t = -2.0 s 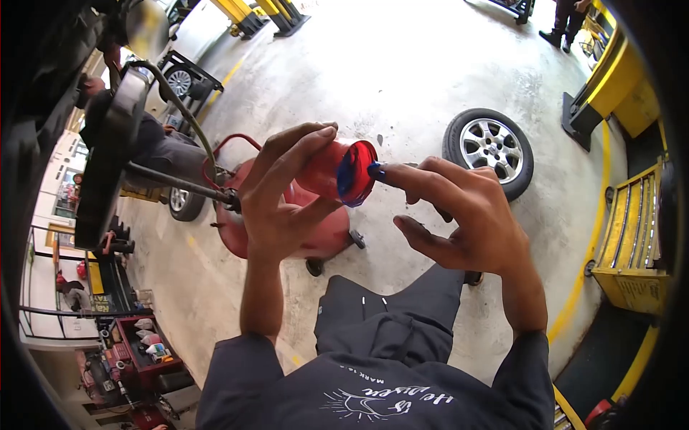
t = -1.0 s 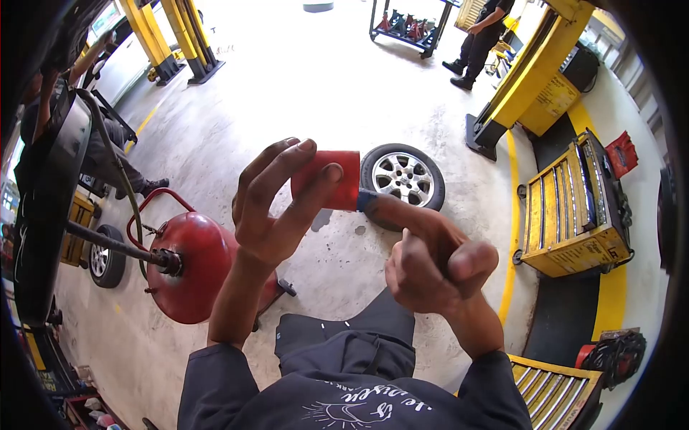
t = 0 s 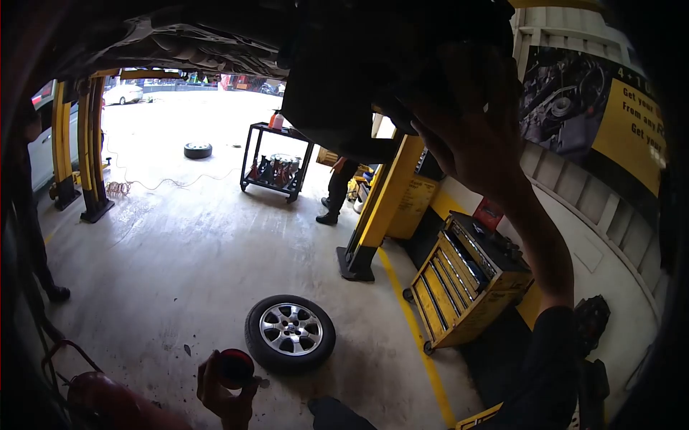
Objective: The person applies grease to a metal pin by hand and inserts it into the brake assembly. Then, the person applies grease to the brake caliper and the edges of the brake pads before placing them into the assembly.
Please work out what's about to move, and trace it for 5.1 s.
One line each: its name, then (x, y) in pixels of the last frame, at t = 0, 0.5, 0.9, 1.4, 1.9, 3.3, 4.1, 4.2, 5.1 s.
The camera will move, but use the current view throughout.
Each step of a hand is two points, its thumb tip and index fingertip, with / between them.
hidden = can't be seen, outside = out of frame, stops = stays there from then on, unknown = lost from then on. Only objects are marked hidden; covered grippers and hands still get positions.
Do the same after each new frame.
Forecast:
red cup of blue grease: (235, 369) (237, 355) (234, 349) (242, 342) (239, 342) (225, 358) (225, 360) (225, 360) (236, 367)
left hand: (262, 376)/(217, 353) (253, 363)/(217, 341) (251, 357)/(216, 337) (260, 350)/(227, 330) (257, 352)/(226, 332) (243, 365)/(216, 348) (243, 368)/(216, 351) (241, 367)/(215, 352) (249, 373)/(209, 352)
right hand: (423, 118)/(403, 88) (397, 121)/(377, 93) (390, 110)/(357, 86) (390, 94)/(372, 58) (404, 135)/(384, 92) (436, 151)/(428, 105) unknown

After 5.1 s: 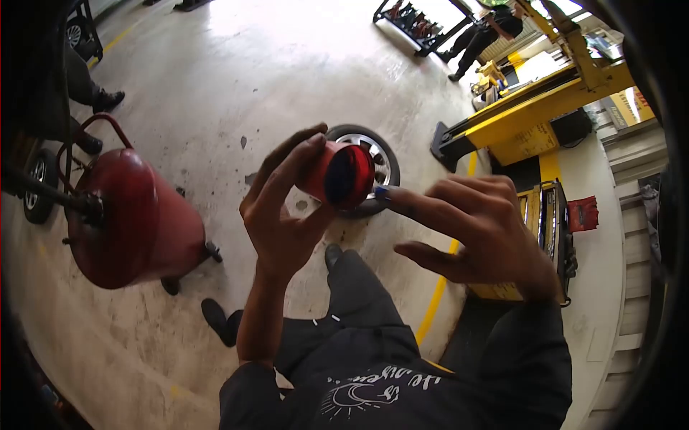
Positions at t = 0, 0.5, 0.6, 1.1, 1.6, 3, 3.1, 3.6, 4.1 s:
red cup of blue grease: (338, 174) (354, 196) (365, 199) (403, 193) (417, 174) (406, 156) (403, 157) (393, 156) (386, 151)
left hand: (347, 192)/(313, 135) (352, 196)/(342, 159) (360, 198)/(352, 162) (399, 199)/(383, 149) (427, 188)/(407, 140) (416, 174)/(394, 126) (415, 174)/(390, 127) (404, 173)/(381, 124) (398, 170)/(378, 123)
right hand: (409, 248)/(389, 191) (390, 268)/(377, 198) (402, 279)/(386, 203) (515, 273)/(479, 204) unknown

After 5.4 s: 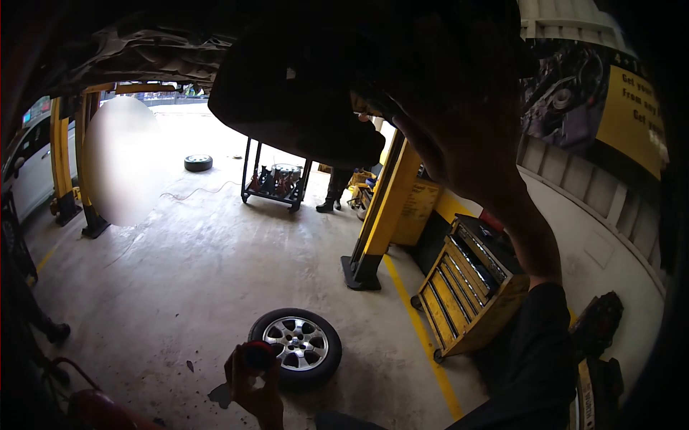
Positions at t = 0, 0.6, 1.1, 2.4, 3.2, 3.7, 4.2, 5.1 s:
red cup of blue grease: (256, 357) (255, 353) (245, 355) (253, 360) (260, 370) (250, 382) (242, 402) (243, 379)
left hand: (275, 362)/(237, 346) (271, 357)/(235, 342) (265, 358)/(227, 344) (271, 362)/(235, 351) (280, 374)/(241, 363) (264, 386)/(218, 370) (245, 402)/(218, 391) (256, 381)/(218, 370)
right hand: (397, 112)/(374, 72) (373, 76)/(339, 39) (367, 89)/(333, 50) (401, 123)/(375, 76) (366, 61)/(333, 23) (331, 396)/(293, 366) (299, 428)/(249, 400) (425, 358)/(396, 294)

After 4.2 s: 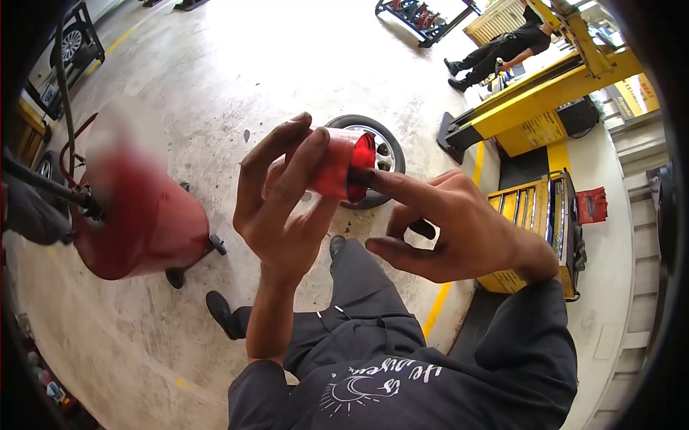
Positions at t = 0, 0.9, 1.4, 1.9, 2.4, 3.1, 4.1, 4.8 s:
red cup of blue grease: (343, 166) (352, 139) (387, 127) (380, 119) (375, 116) (370, 120) (359, 140) (194, 416)
left hand: (340, 170)/(325, 128) (361, 153)/(327, 110) (394, 138)/(370, 99) (390, 133)/(363, 91) (383, 132)/(357, 91) (378, 135)/(351, 97) (370, 153)/(339, 118) (196, 406)/(192, 409)

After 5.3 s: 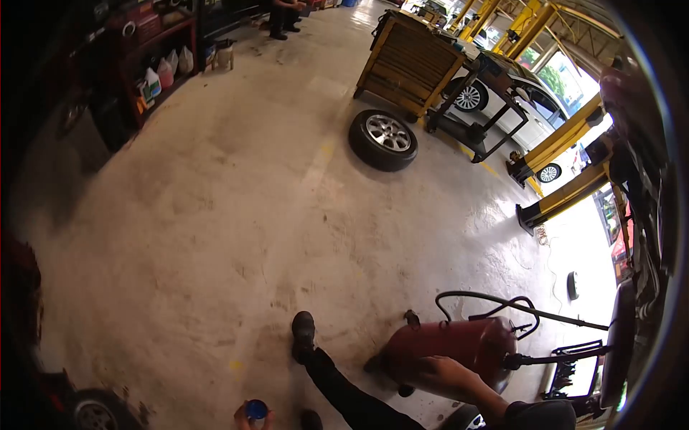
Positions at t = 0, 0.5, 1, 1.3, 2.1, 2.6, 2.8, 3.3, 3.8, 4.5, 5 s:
red cup of blue grease: (256, 413) (275, 167) (306, 56) (381, 23) (444, 41) (450, 46) stops
dirty red and grey rag: hidden hidden hidden hidden hidden (512, 102) (512, 102) (512, 102) (517, 96) (511, 85) (514, 85)
left hand: (268, 415)/(247, 405) (222, 288)/(216, 283) (308, 64)/(299, 65) (382, 29)/(380, 28) (443, 46)/(442, 43) unknown
right hand: (421, 373)/(420, 358) (408, 163)/(411, 157) (389, 196)/(390, 205) (401, 136)/(404, 148) (472, 81)/(476, 87) unknown

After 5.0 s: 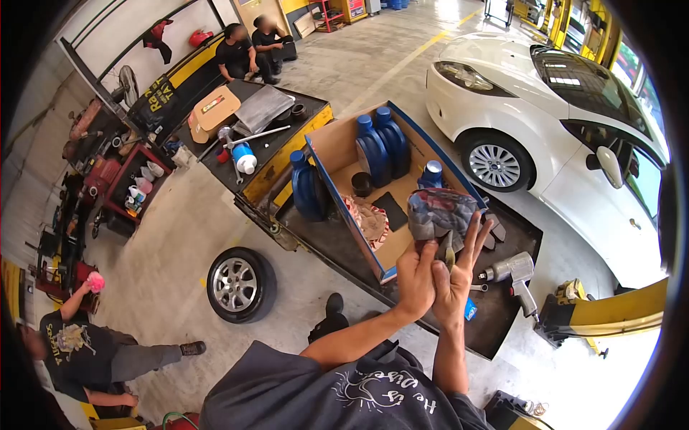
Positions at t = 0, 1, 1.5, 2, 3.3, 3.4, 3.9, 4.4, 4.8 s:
dirty red and grey rag: (441, 217) (456, 247) (460, 278) (415, 233) (462, 316) (478, 297) (454, 272) stops
brake pad: (488, 239) (488, 239) (488, 239) (488, 239) (488, 239) (488, 239) (488, 239) (481, 232) (489, 273)
left hand: (431, 239)/(442, 233) (427, 249)/(434, 230) (443, 281)/(462, 268) (411, 243)/(414, 231) (431, 309)/(440, 284) (399, 298)/(403, 277) (424, 325)/(418, 308) (461, 331)/(453, 316) (453, 320)/(442, 292)
right hand: (434, 260)/(430, 248) (469, 295)/(446, 275) (495, 308)/(465, 311) (537, 305)/(530, 272) (484, 308)/(486, 293) (505, 296)/(509, 282) (496, 258)/(501, 248) (480, 244)/(488, 223) (489, 295)/(501, 250)

